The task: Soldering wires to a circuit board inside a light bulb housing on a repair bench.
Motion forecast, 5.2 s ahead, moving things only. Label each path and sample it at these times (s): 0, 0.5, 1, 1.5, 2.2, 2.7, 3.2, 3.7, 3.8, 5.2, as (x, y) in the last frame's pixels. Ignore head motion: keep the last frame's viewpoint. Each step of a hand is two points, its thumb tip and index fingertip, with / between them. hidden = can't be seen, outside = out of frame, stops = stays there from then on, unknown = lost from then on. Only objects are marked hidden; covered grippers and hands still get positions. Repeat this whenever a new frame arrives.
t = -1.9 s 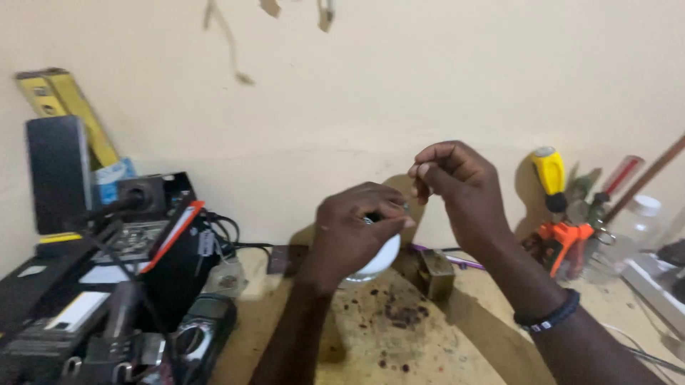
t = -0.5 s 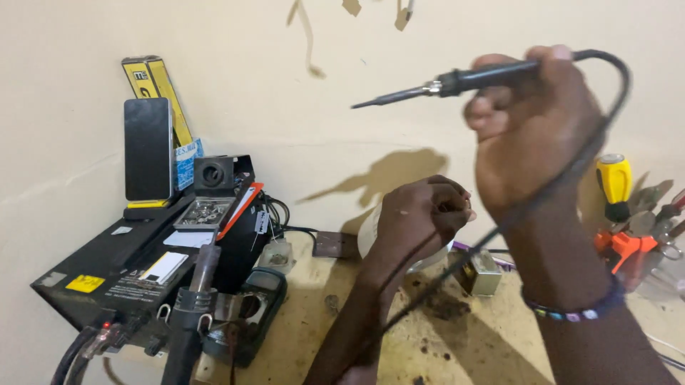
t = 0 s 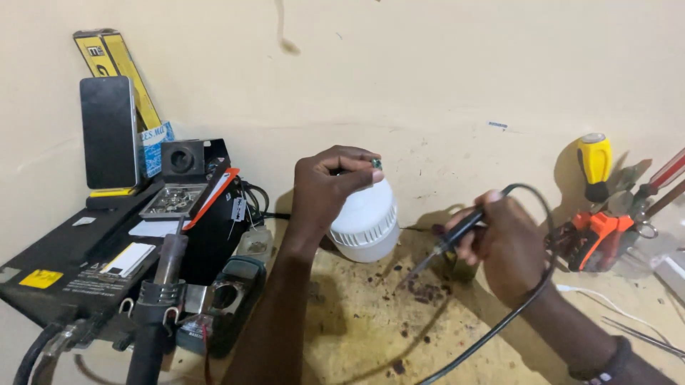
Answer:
black soldering iron: (449, 240) (398, 265) (393, 264) (401, 263) (391, 272) (391, 272) (389, 272) (389, 275) (388, 275) (509, 217)
large white LED bulb: (362, 217) (368, 221) (369, 222) (370, 220) (372, 223) (373, 224) (373, 223) (373, 224) (373, 224) (399, 232)
small round green circuit board: (377, 164) (382, 167) (384, 167) (386, 165) (388, 167) (388, 169) (388, 168) (389, 169) (389, 169) (432, 181)
left hand: (379, 173)/(376, 170) (385, 177)/(381, 175) (390, 178)/(384, 175) (388, 176)/(385, 173) (392, 178)/(389, 175) (393, 179)/(389, 175) (392, 179)/(388, 176) (393, 179)/(388, 174) (392, 179)/(389, 176) (429, 193)/(432, 182)
right hand: (497, 192)/(471, 213) (399, 254)/(403, 256) (388, 267)/(403, 257) (393, 255)/(407, 258) (381, 266)/(391, 269) (382, 268)/(394, 269) (380, 268)/(391, 269) (379, 272)/(391, 269) (378, 272)/(391, 270) (520, 200)/(515, 213)

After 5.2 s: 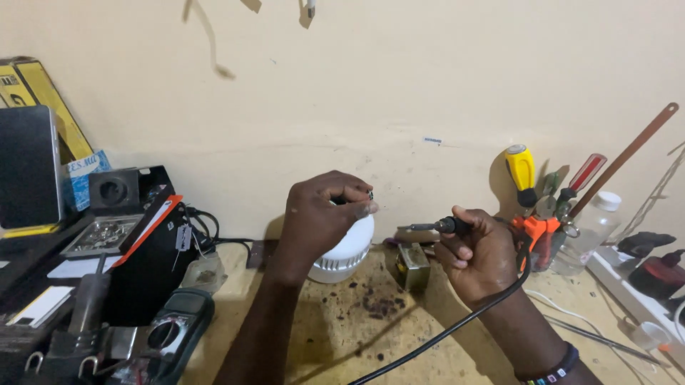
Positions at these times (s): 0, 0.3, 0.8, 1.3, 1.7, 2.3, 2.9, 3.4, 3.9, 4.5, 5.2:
black soldering iron: (449, 226) (365, 274) (335, 294) (334, 296) (335, 296) (341, 292) (411, 246) (446, 214) (440, 207) (442, 214) (437, 227)
large white LED bulb: (342, 248) (317, 244) (306, 246) (305, 247) (304, 248) (304, 248) (308, 247) (315, 250) (351, 238) (344, 250) (346, 254)
small round green circuit board: (370, 196) (343, 185) (338, 186) (338, 187) (339, 186) (339, 186) (339, 187) (347, 195) (399, 245) hidden hidden
left hand: (369, 207)/(371, 196) (345, 196)/(340, 194) (340, 196)/(334, 194) (340, 197)/(336, 194) (341, 198)/(336, 195) (340, 197)/(336, 195) (341, 198)/(336, 196) (345, 210)/(342, 198) (405, 257)/(395, 257) (408, 296)/(399, 289) (419, 310)/(401, 289)
right hand: (458, 208)/(454, 221) (362, 271)/(365, 274) (324, 291)/(330, 294) (323, 296)/(329, 294) (324, 294)/(330, 296) (332, 288)/(339, 287) (414, 232)/(427, 247) (462, 197)/(454, 212) (420, 225)/(428, 200) (427, 243)/(420, 219) (427, 251)/(418, 234)

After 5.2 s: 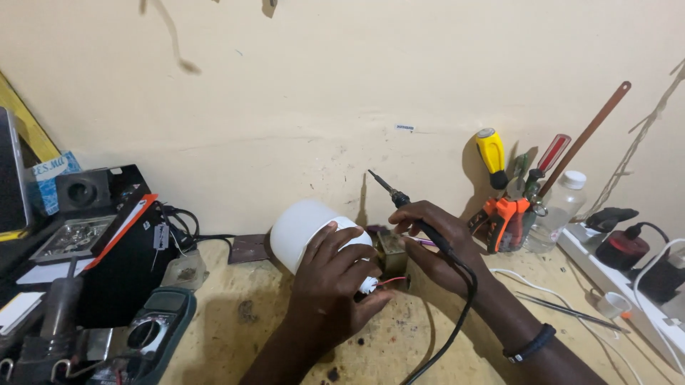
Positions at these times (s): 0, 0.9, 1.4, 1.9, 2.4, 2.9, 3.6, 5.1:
black soldering iron: (410, 212) (396, 216) (390, 220) (411, 203) (394, 113) (281, 168) (335, 213) (280, 217)
large white LED bulb: (317, 242) (330, 247) (321, 249) (322, 250) (348, 250) (325, 249) stops
small round green circuit board: hidden (402, 292) (402, 292) (401, 291) (430, 277) (433, 246) stops
small metal transformer block: (390, 255) (391, 249) (393, 249) (410, 233) (366, 169) (279, 204) (242, 221) (253, 244)
left hand: (395, 293)/(377, 273) (298, 209)/(286, 202) (307, 212)/(287, 211) (310, 213)/(290, 209) (321, 222)/(310, 223) (261, 212)/(291, 205) (257, 219)/(250, 229) (232, 228)/(236, 214)
right hand: (401, 236)/(393, 220) (380, 265)/(377, 222) (388, 265)/(380, 226) (400, 258)/(396, 203) (356, 186)/(382, 116) (274, 223)/(266, 174) (313, 211)/(312, 206) (261, 225)/(275, 243)

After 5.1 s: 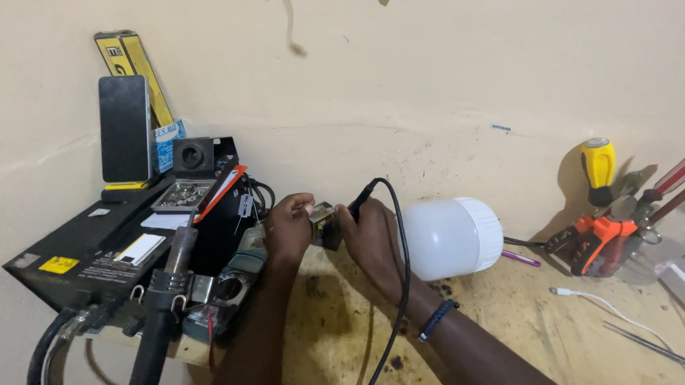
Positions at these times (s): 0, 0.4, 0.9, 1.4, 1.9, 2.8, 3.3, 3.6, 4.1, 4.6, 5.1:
black soldering iron: (358, 203) (359, 197) (358, 197) (365, 197) (510, 184) (588, 192) (583, 198) (559, 204) (583, 200) (591, 200) (575, 200)
large white LED bulb: (449, 238) (449, 238) (449, 238) (449, 238) (449, 238) (484, 227) (429, 227) (423, 228) (418, 224) stops
small round green circuit board: (552, 253) (552, 253) (552, 253) (552, 253) (552, 253) (552, 253) (552, 253) (552, 253) (545, 247) (536, 240) (527, 232)
left hand: (307, 207)/(311, 195) (308, 210)/(312, 197) (307, 208)/(312, 196) (309, 209)/(312, 196) (406, 216)/(392, 197) (459, 220)/(418, 196) (399, 216)/(369, 189) (422, 227)/(395, 180) (518, 267)/(532, 260) (516, 254)/(509, 258) (504, 224)/(491, 224)
right hand: (339, 208)/(350, 227) (347, 199)/(354, 219) (345, 203)/(354, 224) (350, 199)/(360, 221) (496, 193)/(500, 176) (559, 205)/(551, 190) (559, 211)/(546, 205) (547, 221)/(527, 212) (568, 223)/(555, 204) (573, 223)/(555, 208) (549, 217)/(542, 202)

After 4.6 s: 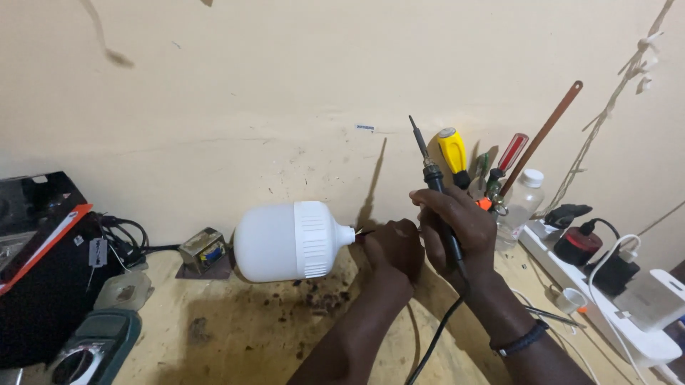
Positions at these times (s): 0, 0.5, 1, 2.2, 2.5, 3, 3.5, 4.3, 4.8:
black soldering iron: (437, 189) (424, 192) (404, 201) (423, 189) (418, 193) (386, 213) (361, 247) (364, 238) (383, 217)
large white LED bulb: (287, 242) (287, 242) (287, 242) (287, 242) (264, 243) (249, 244) (236, 245) (236, 247) (247, 247)
small round green circuit board: (393, 236) (383, 231) (372, 226) hidden hidden (340, 316) (340, 316) hidden hidden
left hand: (409, 243)/(403, 248) (374, 222)/(367, 224) (361, 220)/(372, 227) (364, 268)/(362, 241) (355, 246)/(356, 241) (339, 237)/(338, 233) (327, 235)/(333, 232) (327, 236)/(329, 233) (350, 257)/(353, 248)
right hand: (425, 214)/(410, 201) (407, 211)/(397, 198) (381, 230)/(383, 211) (396, 221)/(394, 199) (392, 222)/(392, 211) (372, 238)/(366, 230) (350, 271)/(347, 267) (352, 265)/(351, 261) (363, 250)/(362, 229)

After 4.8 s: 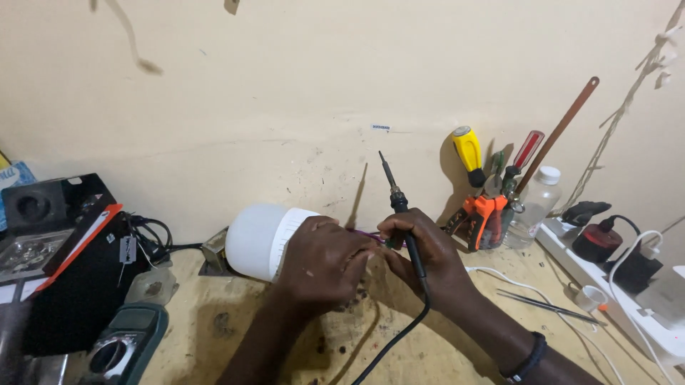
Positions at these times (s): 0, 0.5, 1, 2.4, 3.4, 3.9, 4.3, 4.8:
black soldering iron: (402, 214) (397, 219) (394, 227) stops
left hand: (370, 254)/(373, 245) (368, 249)/(370, 241) (362, 245)/(370, 242) (364, 235)/(367, 232) stops
right hand: (383, 247)/(382, 226) (379, 249)/(376, 228) (381, 246)/(371, 236) stops

